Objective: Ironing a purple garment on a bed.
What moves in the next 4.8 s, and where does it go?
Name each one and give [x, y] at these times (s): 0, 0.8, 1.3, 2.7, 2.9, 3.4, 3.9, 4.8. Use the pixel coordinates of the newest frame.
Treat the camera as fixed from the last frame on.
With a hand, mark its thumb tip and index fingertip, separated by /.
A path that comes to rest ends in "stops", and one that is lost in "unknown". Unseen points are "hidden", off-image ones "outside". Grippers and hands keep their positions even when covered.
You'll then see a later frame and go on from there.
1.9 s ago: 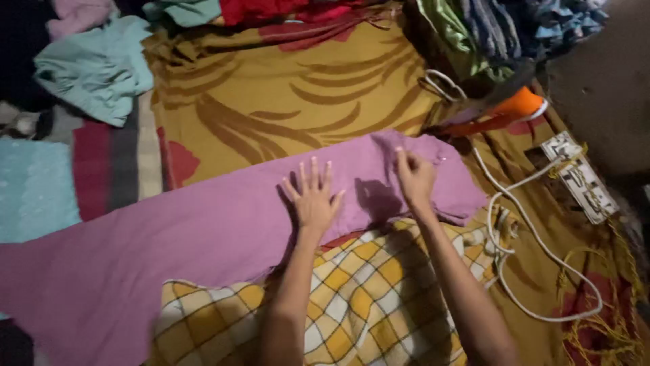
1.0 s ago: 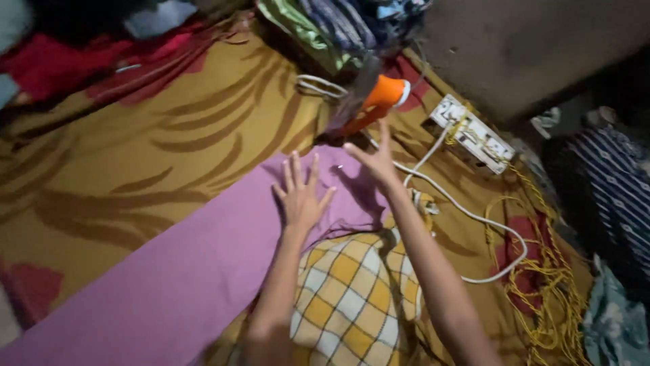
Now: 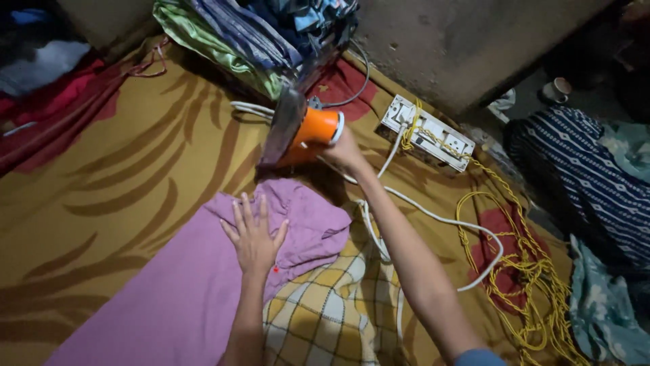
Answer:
orange and white electric iron: [300, 127] [258, 185] [257, 221] [225, 237] [223, 239] [228, 262] [210, 238] [217, 238]
left hand: [285, 222]/[260, 195] [201, 231]/[196, 218] [221, 292]/[190, 273] [193, 296]/[159, 287] [194, 295]/[156, 287] [174, 301]/[154, 287] [200, 292]/[162, 282] [182, 301]/[154, 290]
right hand: [307, 148]/[308, 123] [264, 167]/[265, 158] [233, 231]/[245, 215] [194, 240]/[210, 227] [199, 233]/[206, 222] [218, 267]/[213, 252] [196, 236]/[196, 222] [205, 239]/[199, 227]

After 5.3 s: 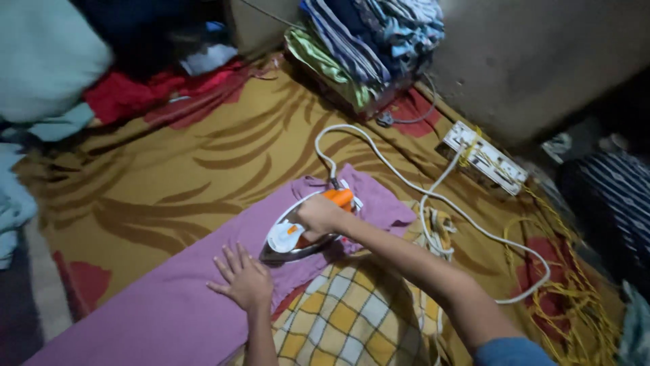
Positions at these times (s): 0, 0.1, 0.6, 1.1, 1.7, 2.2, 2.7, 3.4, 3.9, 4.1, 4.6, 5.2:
orange and white electric iron: [308, 225] [306, 223] [291, 217] [291, 220] [288, 231] [277, 218] [288, 233] [286, 240] [270, 230] [273, 237] [271, 238] [261, 241]
left hand: [253, 260]/[237, 243] [251, 258]/[236, 241] [247, 254]/[228, 243] [258, 253]/[231, 243] [248, 256]/[232, 243] [255, 252]/[233, 241] [258, 251]/[236, 236] [266, 263]/[237, 243] [273, 290]/[234, 245] [272, 291]/[233, 245] [265, 284]/[220, 244] [249, 298]/[207, 267]
right hand: [303, 234]/[293, 223] [302, 229]/[296, 219] [280, 213]/[278, 204] [267, 221]/[284, 206] [272, 226]/[280, 211] [262, 196]/[276, 188] [270, 211]/[282, 207] [268, 221]/[275, 211] [253, 205]/[266, 199] [252, 216]/[263, 203] [251, 219]/[266, 214] [239, 218]/[251, 209]

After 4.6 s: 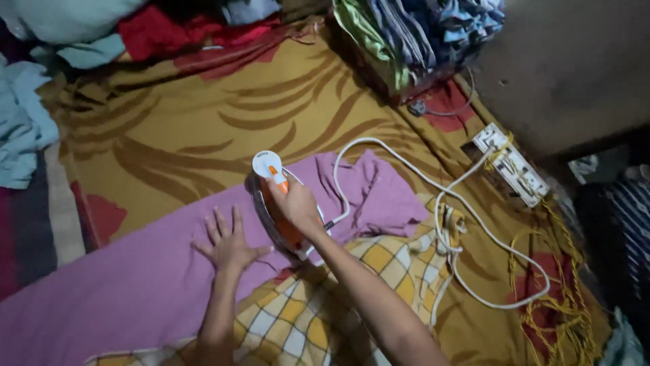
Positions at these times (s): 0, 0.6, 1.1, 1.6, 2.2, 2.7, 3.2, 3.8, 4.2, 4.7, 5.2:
orange and white electric iron: [285, 206] [275, 207] [274, 219] [267, 216] [259, 206] [263, 216] [257, 209] [257, 222] [241, 204] [246, 218] [241, 207]
left hand: [271, 251]/[234, 206] [254, 262]/[219, 227] [254, 262]/[218, 225] [254, 262]/[218, 226] [253, 254]/[218, 225] [237, 242]/[216, 222] [228, 242]/[212, 223] [222, 244]/[209, 225] [219, 246]/[204, 228] stops
right hand: [269, 184]/[283, 183] [259, 181]/[270, 176] [259, 195]/[272, 195] [249, 189]/[264, 183] [240, 176]/[257, 171] [241, 186]/[255, 180] [236, 184]/[249, 175] [237, 192]/[250, 189] [219, 171]/[230, 167] [223, 189]/[239, 182] [220, 175]/[235, 175]

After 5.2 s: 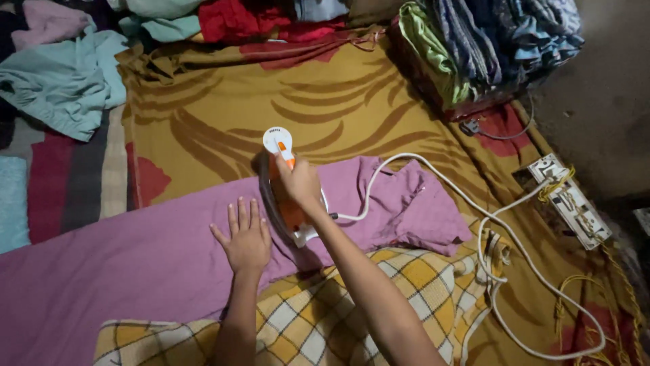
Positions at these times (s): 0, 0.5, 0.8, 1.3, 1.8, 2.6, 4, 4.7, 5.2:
orange and white electric iron: [290, 189] [293, 198] [298, 193] [295, 202] [288, 195] [290, 202] [280, 195] [280, 215] [269, 190]
left hand: [261, 221]/[252, 200] [260, 220]/[251, 200] [265, 204]/[248, 185] [242, 217]/[233, 193] [243, 215]/[233, 192] [243, 212]/[237, 190] [246, 215]/[238, 192] [245, 215]/[236, 192] [241, 223]/[228, 201]
right hand: [278, 155]/[290, 158] [281, 168]/[294, 161] [285, 163]/[298, 157] [282, 170]/[295, 167] [272, 160]/[285, 167] [276, 167]/[292, 164] [265, 157]/[280, 166] [264, 177]/[281, 187] [254, 152]/[273, 164]

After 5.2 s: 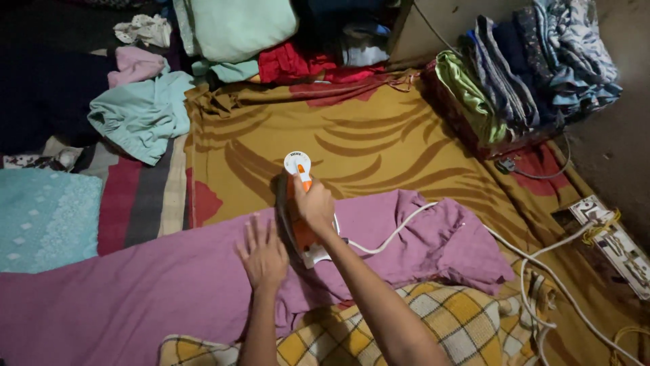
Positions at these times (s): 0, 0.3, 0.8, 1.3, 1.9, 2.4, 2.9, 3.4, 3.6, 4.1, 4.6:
orange and white electric iron: [308, 210] [307, 227] [306, 228] [309, 232] [302, 214] [305, 229] [302, 226] [295, 213] [300, 236] [293, 221] [292, 223]
left hand: [279, 241]/[269, 220] [271, 235]/[256, 216] [268, 245]/[250, 220] [268, 236]/[248, 212] [268, 240]/[249, 215] [265, 238]/[246, 213] [266, 240]/[248, 215] [261, 237]/[247, 214] [260, 238]/[247, 215] [260, 238]/[246, 214] [255, 237]/[247, 216]
right hand: [296, 175]/[311, 186] [295, 192]/[310, 200] [293, 192]/[309, 207] [297, 196]/[311, 205] [286, 177]/[311, 183] [296, 198]/[307, 201] [289, 190]/[299, 203] [284, 182]/[293, 158] [289, 206]/[298, 182] [285, 202]/[292, 167] [286, 204]/[287, 167]

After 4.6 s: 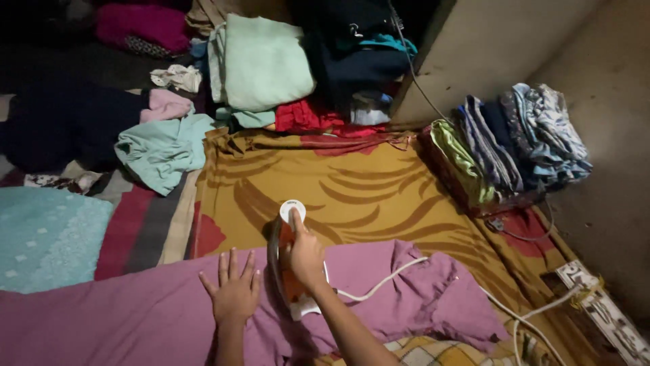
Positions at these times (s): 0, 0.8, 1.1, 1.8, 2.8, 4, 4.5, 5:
orange and white electric iron: [297, 261] [295, 259] [292, 252] [302, 283] [299, 293] [295, 276] [295, 274] [292, 258]
right hand: [292, 242]/[295, 206] [289, 243]/[295, 207] [287, 233]/[293, 198] [300, 267]/[302, 228] [295, 281]/[296, 237] [293, 262]/[293, 224] [293, 257]/[292, 221] [290, 240]/[291, 205]

